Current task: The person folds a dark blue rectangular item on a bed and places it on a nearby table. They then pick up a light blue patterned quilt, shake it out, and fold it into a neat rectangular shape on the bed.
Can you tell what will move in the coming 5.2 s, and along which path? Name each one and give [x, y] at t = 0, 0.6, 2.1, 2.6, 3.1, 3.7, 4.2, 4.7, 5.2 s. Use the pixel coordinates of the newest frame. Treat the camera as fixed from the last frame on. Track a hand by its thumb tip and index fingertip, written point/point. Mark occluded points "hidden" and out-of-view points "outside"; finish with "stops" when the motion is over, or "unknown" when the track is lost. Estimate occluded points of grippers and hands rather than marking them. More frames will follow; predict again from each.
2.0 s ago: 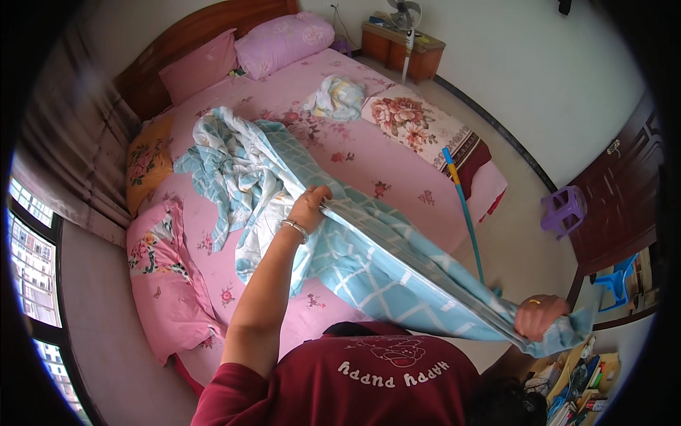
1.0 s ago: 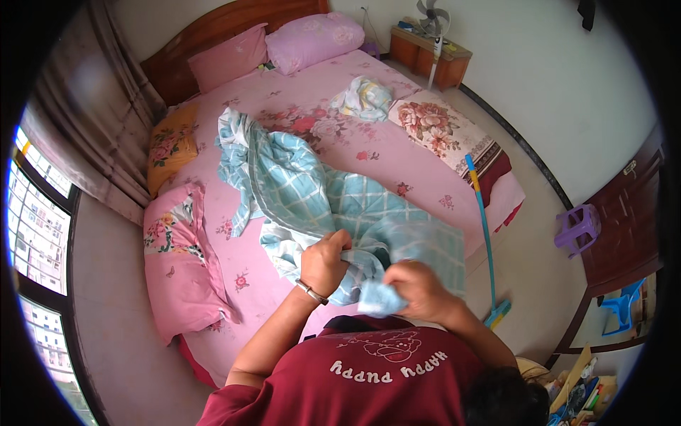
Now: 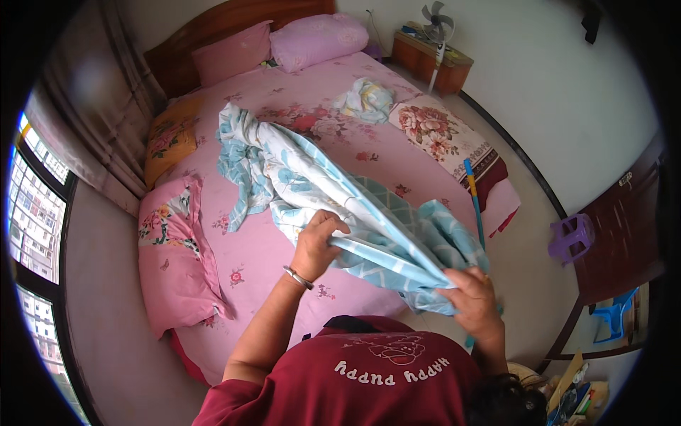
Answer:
light blue patterned quilt: [346, 208] [351, 215] [370, 234] [364, 227] [368, 226] [370, 225] [380, 213] [354, 220] [326, 215]
left hand: [339, 245]/[346, 231] [330, 230]/[340, 221] [337, 319]/[331, 299] [243, 276]/[243, 269] [302, 249]/[310, 247] [331, 239]/[334, 233] [279, 253]/[290, 245] [328, 276]/[335, 270] [353, 287]/[357, 274]
right hand: [443, 293]/[442, 286] [438, 308]/[439, 300] [566, 260]/[576, 254] [556, 253]/[564, 247] [572, 289]/[583, 261] [570, 266]/[576, 251] [584, 233]/[589, 229] [504, 231]/[502, 221] [363, 298]/[360, 287]

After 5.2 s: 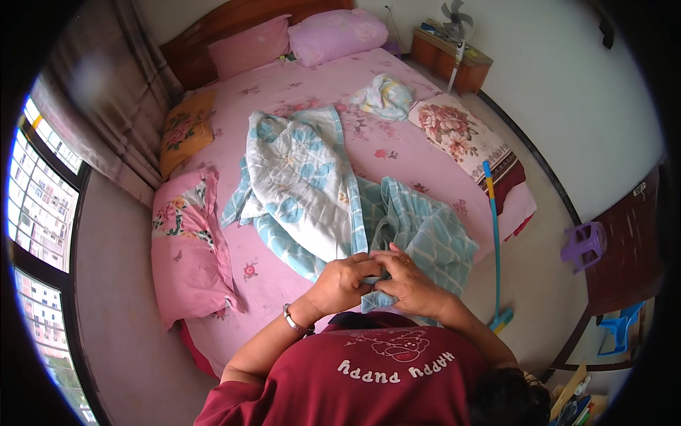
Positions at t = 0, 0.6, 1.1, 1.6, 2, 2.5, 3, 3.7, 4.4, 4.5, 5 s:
light blue patterned quilt: [346, 213] [339, 214] [347, 217] [350, 210] [370, 228] [356, 226] [356, 224] [379, 189] [385, 236] [385, 236] [380, 240]
left hand: [368, 287]/[374, 275] [363, 300]/[365, 275] [282, 273]/[276, 265] [396, 264]/[413, 267] [350, 221]/[353, 217] [315, 257]/[317, 252] [344, 272]/[343, 260] [256, 167]/[251, 162] [317, 259]/[327, 238] [315, 250]/[320, 224] [354, 269]/[351, 265]
right hand: [378, 298]/[376, 288] [417, 308]/[417, 291] [478, 260]/[487, 246] [432, 309]/[420, 299] [467, 297]/[466, 284] [490, 257]/[493, 244] [496, 255]/[502, 244] [550, 216]/[560, 204] [531, 215]/[538, 205] [528, 214]/[534, 205] [524, 219]/[530, 207]

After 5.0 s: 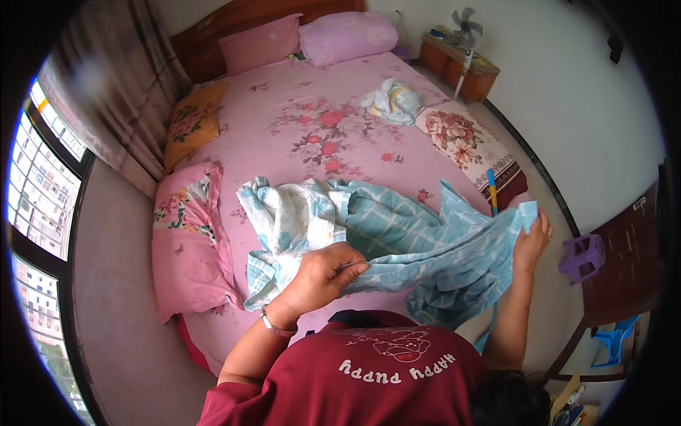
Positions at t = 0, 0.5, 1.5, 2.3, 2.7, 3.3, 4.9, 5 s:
light blue patterned quilt: [388, 243] [363, 234] [372, 232] [376, 247] [347, 242] [342, 241] [349, 249] [348, 249]
left hand: [364, 270]/[361, 266] [390, 282]/[390, 274] [306, 245]/[316, 227] [281, 253]/[270, 245] [322, 261]/[316, 259] [315, 282]/[317, 263] [272, 256]/[274, 244] [256, 248]/[254, 245]
right hand: [526, 228]/[533, 216] [395, 301]/[389, 292] [499, 246]/[505, 233] [517, 233]/[529, 223] [426, 276]/[423, 271] [383, 282]/[373, 279] [377, 326]/[361, 317] [378, 328]/[365, 313]

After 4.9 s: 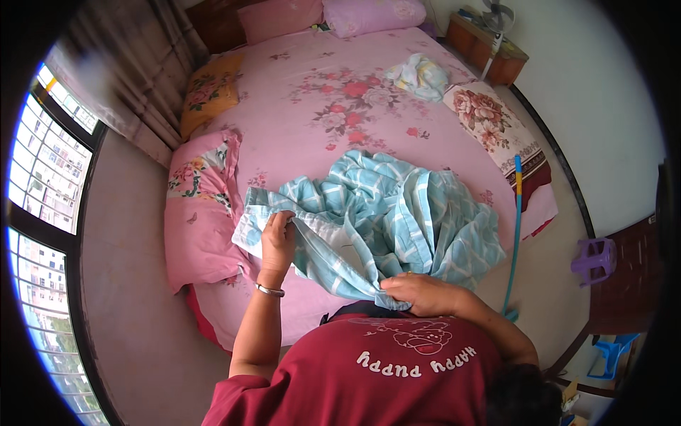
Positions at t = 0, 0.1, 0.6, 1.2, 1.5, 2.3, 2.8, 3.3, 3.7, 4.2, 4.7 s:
light blue patterned quilt: [372, 224] [371, 224] [372, 226] [382, 222] [383, 222] [373, 225] [341, 212] [388, 231] [385, 230] [366, 226] [384, 227]
left hand: [290, 227]/[293, 215] [273, 218]/[271, 215] [289, 235]/[289, 230] [378, 265]/[384, 258] [374, 268]/[373, 263] [298, 176]/[296, 177] [398, 236]/[404, 229] [330, 251]/[329, 239] [266, 250]/[262, 245] [275, 249]/[279, 236] [207, 282]/[207, 277]
right hand: [396, 308]/[380, 297] [397, 310]/[384, 294] [404, 306]/[387, 294] [403, 323]/[389, 312] [399, 327]/[388, 314] [431, 281]/[424, 266] [428, 266]/[426, 253] [550, 211]/[551, 200] [537, 196]/[542, 186] [392, 262]/[384, 250] [593, 170]/[596, 165]

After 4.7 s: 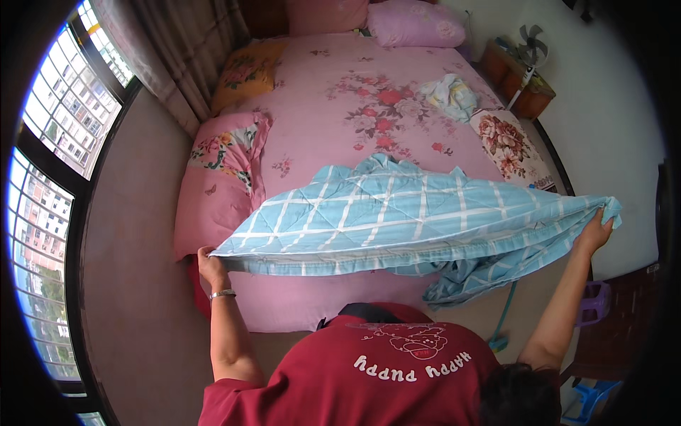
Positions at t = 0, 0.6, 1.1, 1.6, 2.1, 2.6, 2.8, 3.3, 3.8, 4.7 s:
light blue patterned quilt: [410, 222] [382, 228] [384, 202] [399, 221] [398, 223] [407, 212] [409, 212] [407, 229] [415, 232] [482, 223]
left hand: [216, 251]/[217, 246] [296, 191]/[262, 147] [435, 251]/[435, 188] [368, 181]/[366, 173] [375, 194]/[370, 189] [406, 221]/[404, 215] [401, 218]/[402, 213] [365, 203]/[365, 199] [363, 215]/[361, 212] [259, 151]/[259, 148]
right hand: [602, 205]/[605, 201] [464, 198]/[468, 177] [428, 235]/[429, 213] [513, 194]/[517, 186] [457, 220]/[456, 217] [424, 224]/[416, 223] [426, 224]/[418, 220] [504, 223]/[492, 221] [390, 279]/[393, 266] [597, 281]/[595, 276]

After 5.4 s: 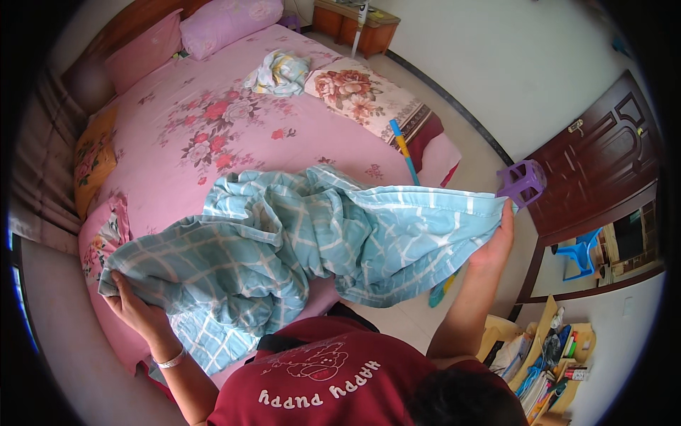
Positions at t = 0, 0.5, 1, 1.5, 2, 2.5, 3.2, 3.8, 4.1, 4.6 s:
light blue patterned quilt: [309, 245] [244, 245] [235, 254] [236, 253] [238, 253] [237, 257] [237, 258] [239, 255] stops
left hand: [114, 271]/[116, 266] [263, 253]/[262, 247] [254, 264]/[251, 255] [256, 272]/[254, 254] [245, 270]/[261, 256] [254, 274]/[267, 266] [245, 271]/[242, 257] [253, 264]/[258, 257] [259, 268]/[257, 255] [245, 264]/[252, 260]
right hand: [507, 201]/[490, 194] [309, 244]/[299, 234] [259, 279]/[256, 257] [265, 282]/[254, 256] [263, 282]/[264, 254] [270, 268]/[275, 255] [275, 267]/[283, 261] [276, 269]/[275, 258] [259, 261]/[261, 250] [267, 250]/[284, 237]

